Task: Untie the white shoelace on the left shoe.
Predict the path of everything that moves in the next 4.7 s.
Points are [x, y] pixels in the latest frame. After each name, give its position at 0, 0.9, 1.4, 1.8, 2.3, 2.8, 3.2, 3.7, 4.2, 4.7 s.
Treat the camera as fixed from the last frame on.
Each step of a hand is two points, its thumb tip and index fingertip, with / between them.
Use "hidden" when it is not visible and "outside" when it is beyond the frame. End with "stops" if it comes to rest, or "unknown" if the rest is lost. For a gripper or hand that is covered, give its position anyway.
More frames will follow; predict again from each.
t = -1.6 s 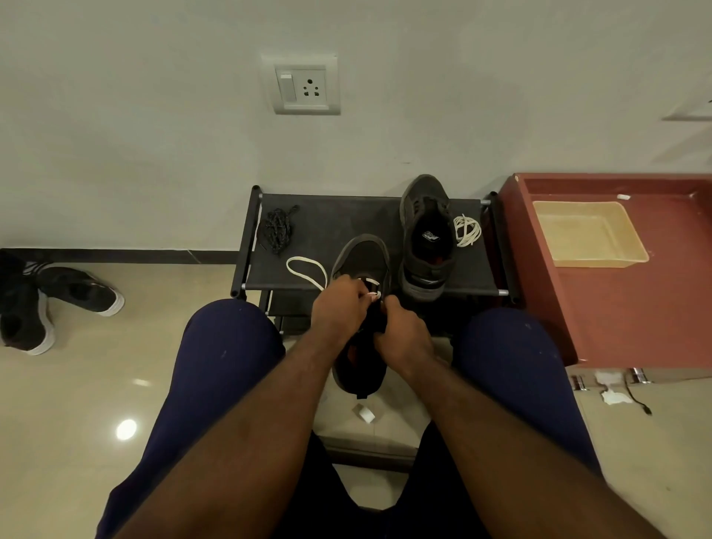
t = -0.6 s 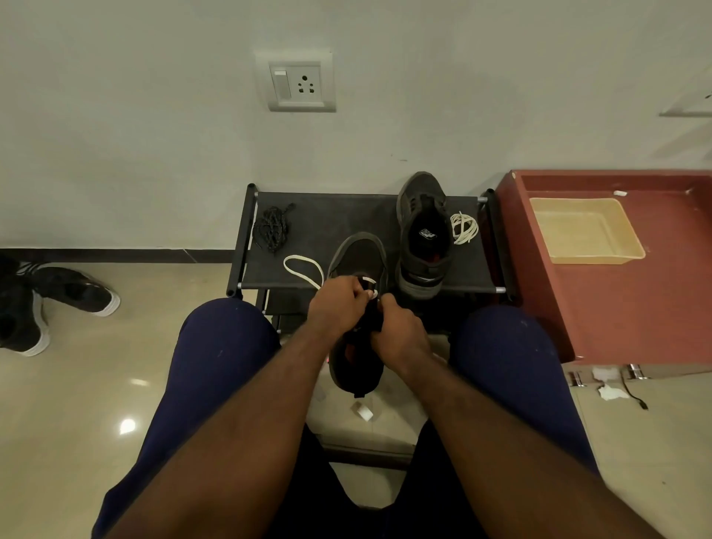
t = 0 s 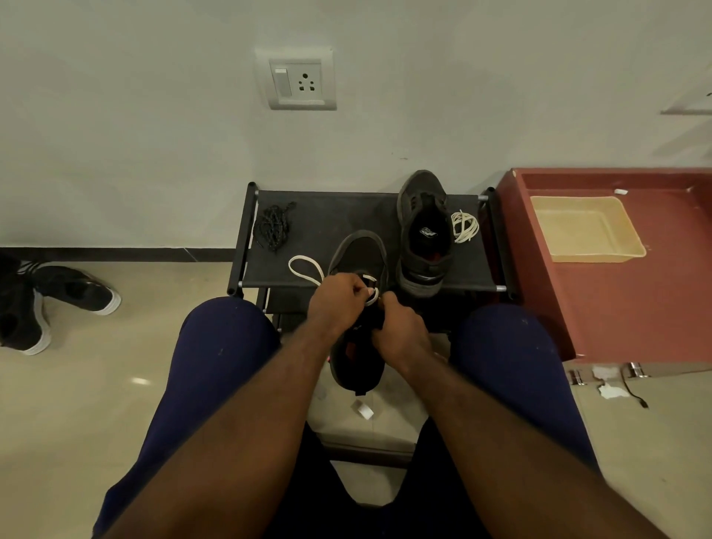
black sneaker: [358, 312] [362, 315] [360, 311] [360, 311] [360, 311] [362, 318] [360, 310] [361, 313] [356, 307] [353, 287]
white shoelace: [322, 275] [325, 278] [322, 276] [362, 280] [360, 279] [330, 276] [349, 279] [364, 285] [332, 293] [322, 273]
left hand: [369, 288]/[364, 296] [364, 289]/[366, 279] [354, 268]/[356, 276] [355, 273]/[359, 265] [350, 259]/[356, 267] [365, 288]/[372, 279] [330, 265]/[336, 261] [362, 282]/[362, 287] [292, 249]/[271, 224] [345, 302]/[332, 294]
right hand: [375, 326]/[380, 311] [373, 325]/[381, 310] [377, 324]/[381, 312] [375, 327]/[379, 311] [375, 328]/[378, 309] [371, 324]/[377, 310] [376, 326]/[380, 309] [375, 323]/[380, 309] [383, 314]/[383, 303] [366, 299]/[374, 291]

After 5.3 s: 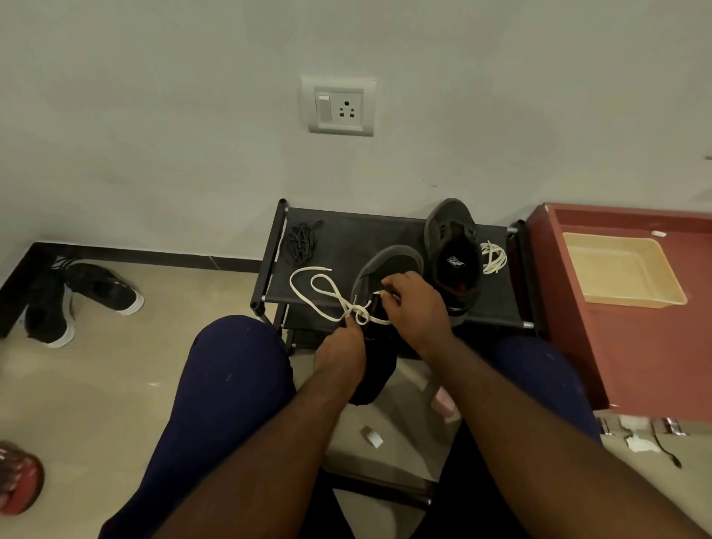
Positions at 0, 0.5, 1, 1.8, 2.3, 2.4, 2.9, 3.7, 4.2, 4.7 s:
black sneaker: [376, 327] [376, 329] [380, 334] [377, 341] [380, 337] stops
left hand: [351, 347]/[348, 313] [352, 342]/[348, 310] [351, 352]/[347, 328] [349, 364]/[346, 337] [350, 354]/[348, 336] [351, 354]/[348, 332] [355, 352]/[352, 336] [360, 351]/[357, 340] [358, 346]/[352, 328] [357, 349]/[351, 330]
right hand: [383, 289]/[382, 281] [377, 295]/[374, 286] [414, 287]/[409, 290] [416, 276]/[414, 283] [413, 279]/[414, 286] [416, 281]/[415, 289] [415, 281]/[413, 291] [427, 282]/[423, 287] [401, 304]/[404, 301] [403, 298]/[402, 303]

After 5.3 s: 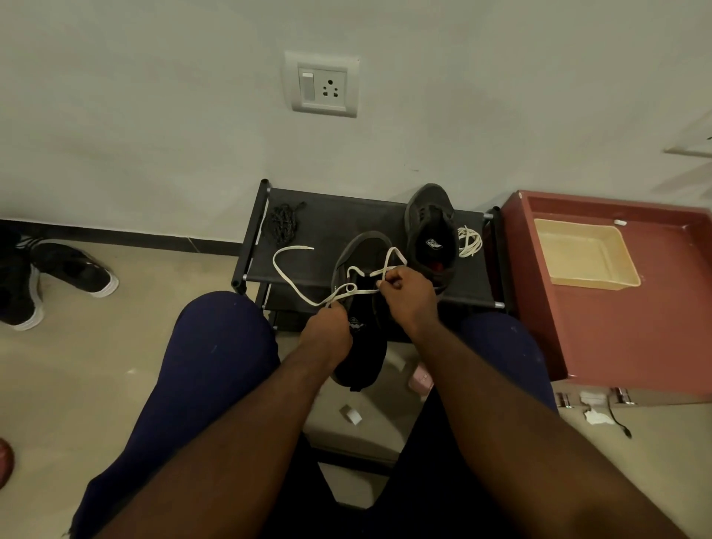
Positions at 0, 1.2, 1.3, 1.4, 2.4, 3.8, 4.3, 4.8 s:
white shoelace: [345, 290] [347, 289] [347, 289] [347, 289] [349, 289] [353, 279] stops
left hand: [339, 326]/[335, 314] [340, 327]/[334, 314] [340, 328]/[334, 313] [340, 329]/[335, 313] [342, 329]/[338, 316] [343, 325]/[337, 314] [348, 319]/[341, 323] [348, 279]/[344, 288]
right hand: [379, 281]/[383, 283] [386, 267]/[380, 263] [395, 254]/[393, 244] [399, 252]/[396, 254] [376, 283]/[373, 288] [369, 304]/[383, 288] [384, 308]/[381, 280] [382, 315]/[378, 301]

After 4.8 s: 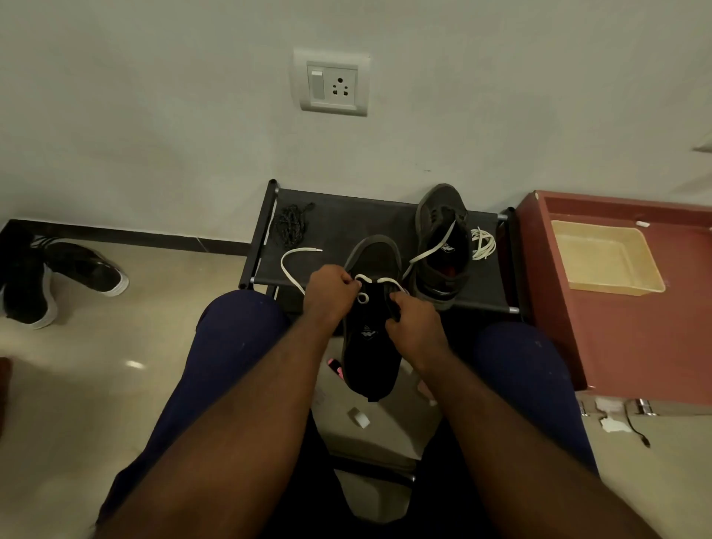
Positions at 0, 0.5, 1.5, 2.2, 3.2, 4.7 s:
left hand: [357, 283]/[353, 292] [350, 255]/[354, 255] [356, 284]/[354, 292] [337, 270]/[345, 273] [361, 280]/[356, 284] [360, 285]/[353, 289]

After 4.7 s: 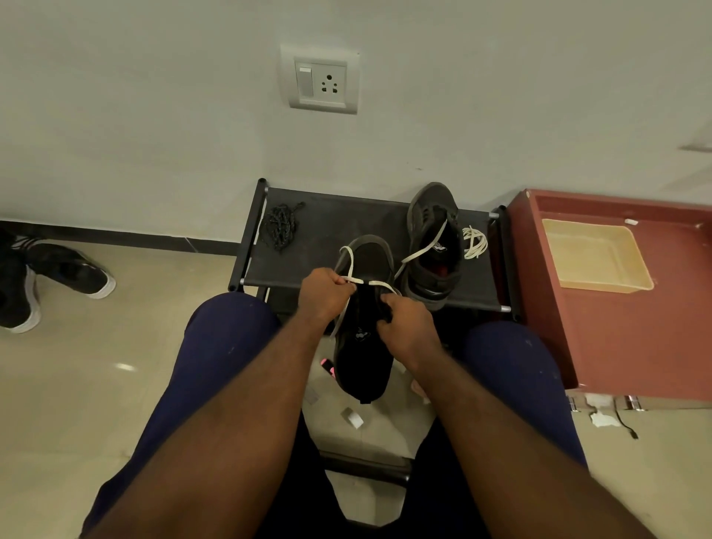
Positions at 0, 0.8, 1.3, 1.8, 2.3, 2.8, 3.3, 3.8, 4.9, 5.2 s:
black sneaker: [363, 318] [364, 318] [363, 318] [345, 290] [333, 289] [342, 258] [342, 260] [342, 260] [342, 260] [339, 253]
white shoelace: [354, 279] [354, 278] [352, 277] [355, 257] [362, 266] [385, 223] [375, 270] [374, 302] [362, 316] [404, 232]
left hand: [352, 286]/[345, 290] [348, 279]/[348, 286] [328, 262]/[309, 243] [336, 295]/[316, 258] [307, 279]/[316, 272] [323, 241]/[321, 223] [391, 302]/[406, 293] [369, 288]/[381, 275] [391, 294]/[381, 288] [369, 302]/[374, 280]
right hand: [383, 322]/[379, 306] [384, 321]/[381, 302] [382, 320]/[379, 308] [365, 297]/[370, 278] [414, 258]/[411, 250] [426, 272]/[425, 265] [397, 303]/[398, 295] [390, 318]/[374, 356] [371, 292]/[367, 329] [442, 205]/[411, 192]

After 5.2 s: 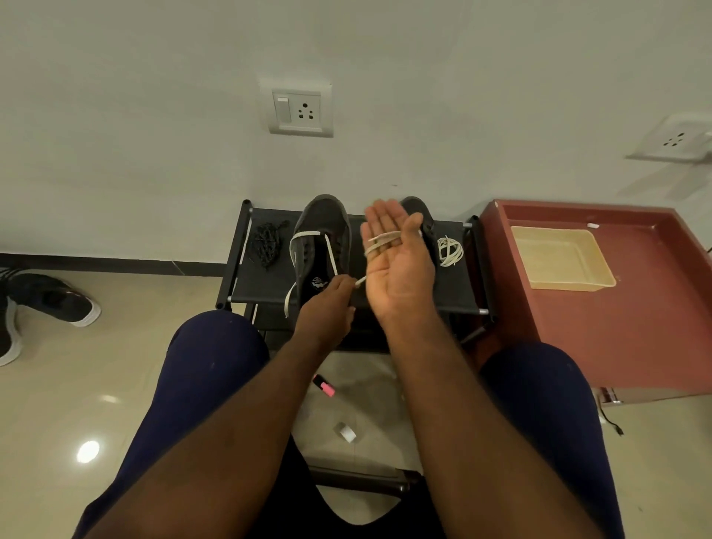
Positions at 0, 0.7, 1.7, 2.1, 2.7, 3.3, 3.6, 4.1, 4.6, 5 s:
black sneaker: [320, 264] [336, 277] [318, 277] [315, 281] [316, 280] [302, 263] [314, 246] [330, 247] [329, 257] [328, 257]
white shoelace: [379, 242] [366, 272] [359, 297] [351, 240] [329, 237] [361, 226] [359, 254] [381, 290] [447, 279] [444, 276]
left hand: [352, 310]/[356, 289] [343, 318]/[336, 268] [342, 297]/[334, 290] [332, 314]/[328, 286] [340, 311]/[332, 272] [327, 289]/[311, 248] [336, 264]/[325, 236] [351, 263]/[337, 236] [328, 275]/[319, 284] [323, 280]/[321, 278]
right hand: [411, 216]/[382, 205] [365, 300]/[371, 330] [336, 255]/[324, 309] [383, 232]/[394, 235] [320, 191]/[319, 187] [361, 238]/[358, 260] [358, 259]/[351, 280] [382, 288]/[372, 309] [440, 275]/[442, 294] [425, 277]/[432, 293]

